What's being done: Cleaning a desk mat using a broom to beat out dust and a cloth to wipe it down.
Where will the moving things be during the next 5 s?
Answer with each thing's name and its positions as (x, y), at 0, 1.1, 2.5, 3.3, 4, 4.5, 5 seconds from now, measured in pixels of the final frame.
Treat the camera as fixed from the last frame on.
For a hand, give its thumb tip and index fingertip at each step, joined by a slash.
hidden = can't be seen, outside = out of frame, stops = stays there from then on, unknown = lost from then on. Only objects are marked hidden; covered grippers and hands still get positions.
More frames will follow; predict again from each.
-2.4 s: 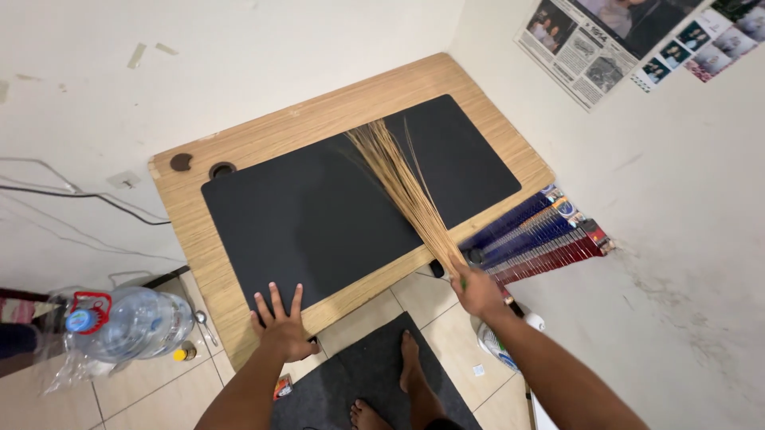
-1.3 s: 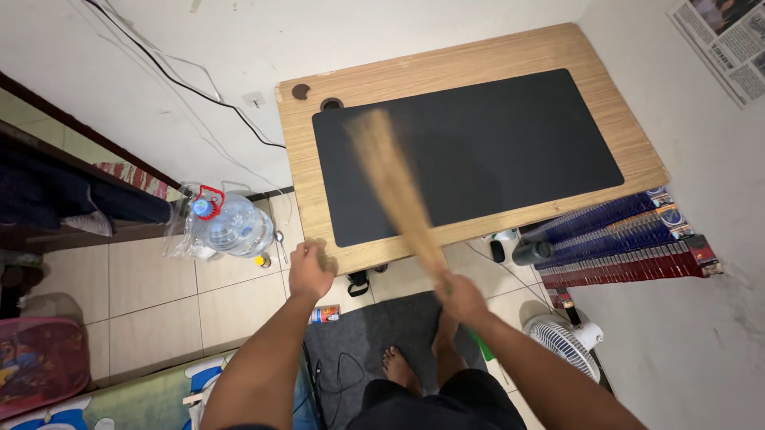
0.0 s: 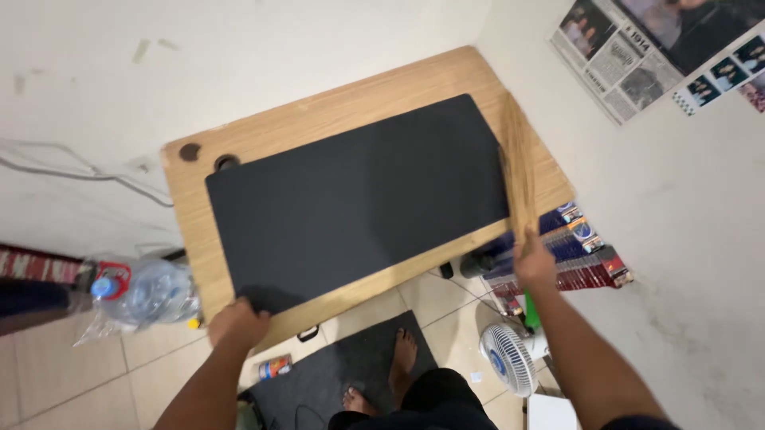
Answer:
stick broom with green handle: (521, 201) (318, 284) (512, 157) (521, 133) stops
black desk mat with grey underside: (361, 201) (361, 201) (361, 201) (401, 182) (390, 191) (350, 191) (342, 189)
left hand: (265, 319)/(242, 304) (307, 297)/(259, 283) (296, 296)/(264, 278) (290, 309)/(265, 313) (282, 284)/(276, 288) (372, 206)/(366, 201) (379, 206)/(383, 196)
right hand: (515, 245)/(528, 226) (379, 304)/(367, 279) (532, 185)/(550, 163) (518, 185)/(538, 168) (500, 173)/(508, 166) (377, 201)/(378, 201) (378, 218)/(374, 203)

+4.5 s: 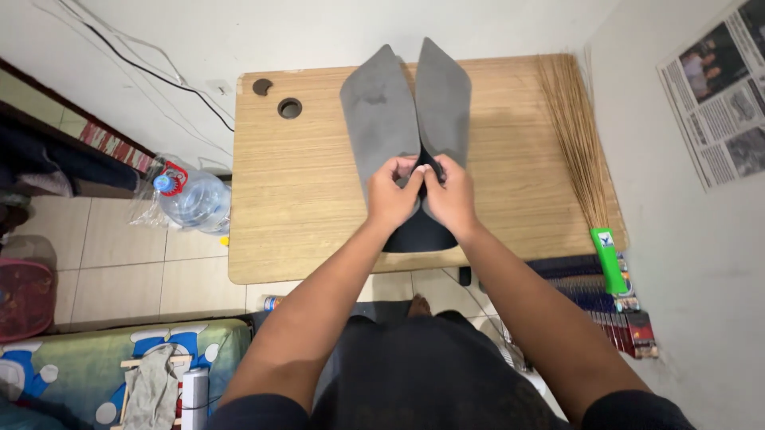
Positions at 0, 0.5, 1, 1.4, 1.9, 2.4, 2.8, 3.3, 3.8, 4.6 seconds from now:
black desk mat with grey underside: (406, 143) (405, 134) (470, 159) (511, 172) (432, 59) (412, 157) (410, 162) (410, 157) (409, 146) (409, 146)
left hand: (420, 168)/(416, 162) (426, 170)/(433, 163) (388, 112)/(387, 15) (419, 143)/(423, 128) (361, 52)/(380, 44) (376, 220)/(386, 211) (358, 231)/(346, 215) (361, 211)/(347, 201) (394, 104)/(387, 71) (392, 112)/(385, 88)
right hand: (426, 165)/(426, 166) (422, 178)/(422, 165) (540, 113)/(532, 118) (593, 64)/(581, 65) (549, 43)/(542, 40) (502, 200)/(489, 194) (485, 210)/(490, 204) (484, 199)/(497, 192) (436, 98)/(441, 68) (436, 112)/(439, 90)

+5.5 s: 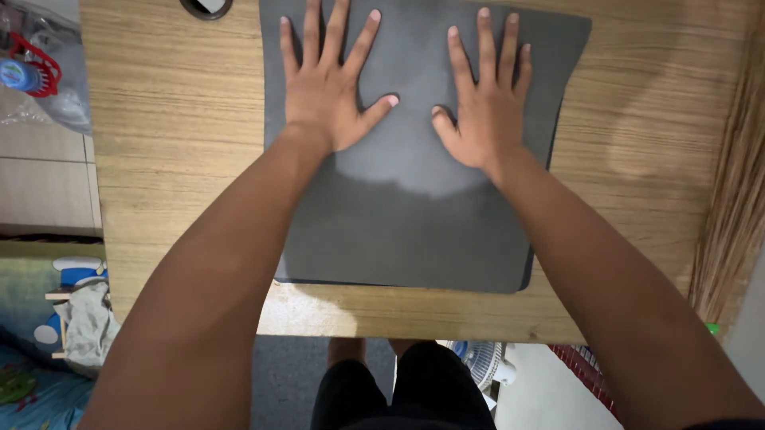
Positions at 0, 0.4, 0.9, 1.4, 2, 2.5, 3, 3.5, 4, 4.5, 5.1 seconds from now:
black desk mat with grey underside: (412, 143) (412, 143) (406, 147) (404, 182) outside outside outside outside outside outside outside
left hand: (397, 96)/(374, 10) (392, 102)/(368, 19) (292, 173)/(215, 149) (258, 242)/(240, 220) outside outside outside outside outside outside outside
right hand: (438, 112)/(456, 30) (433, 116)/(452, 34) (480, 168)/(551, 142) (523, 219)/(548, 202) outside outside outside outside outside outside outside

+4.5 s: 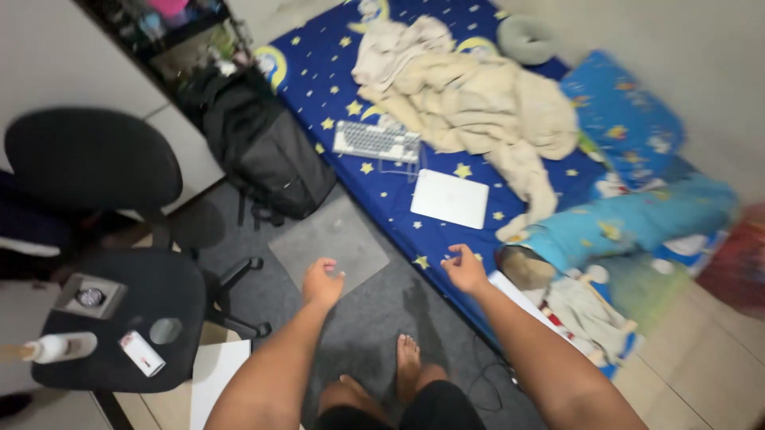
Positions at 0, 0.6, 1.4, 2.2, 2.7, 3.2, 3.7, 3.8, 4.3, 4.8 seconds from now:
left hand: (342, 275)/(333, 264) (432, 349)/(430, 330) outside outside outside outside outside outside (504, 347)/(502, 336) (476, 305)/(477, 303)
right hand: (444, 260)/(453, 248) (531, 412)/(551, 403) outside outside outside outside outside outside outside (497, 343)/(501, 336)

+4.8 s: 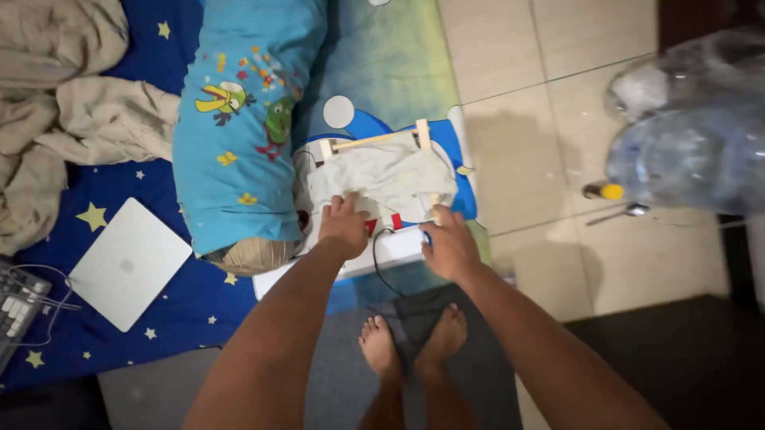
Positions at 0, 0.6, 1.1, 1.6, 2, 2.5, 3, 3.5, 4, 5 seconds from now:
off-white cleaning cloth: (380, 179) (447, 221) outside hidden outside outside outside outside outside outside
left hand: (367, 233)/(371, 219) (440, 258)/(455, 254) outside unknown
right hand: (430, 248)/(428, 230) (446, 254)/(464, 202) outside outside outside outside outside outside outside outside

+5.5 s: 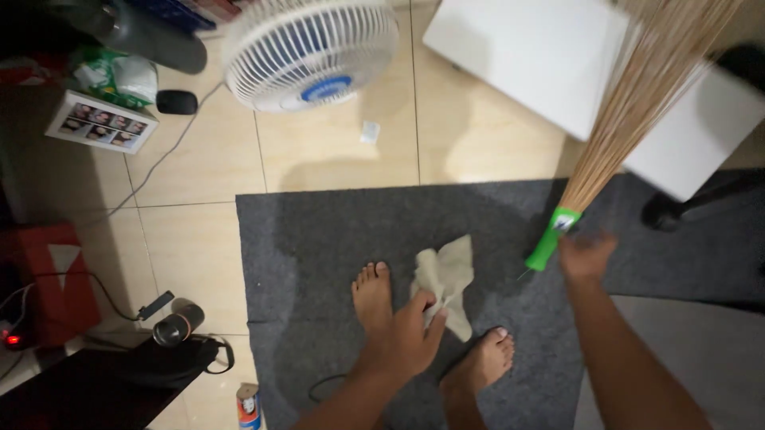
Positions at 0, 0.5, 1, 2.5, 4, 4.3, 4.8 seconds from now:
off-white cleaning cloth: (445, 282) outside hidden hidden hidden hidden hidden
left hand: (438, 300)/(426, 291) outside unknown
right hand: (561, 236)/(598, 228) (370, 378)/(351, 379) unknown

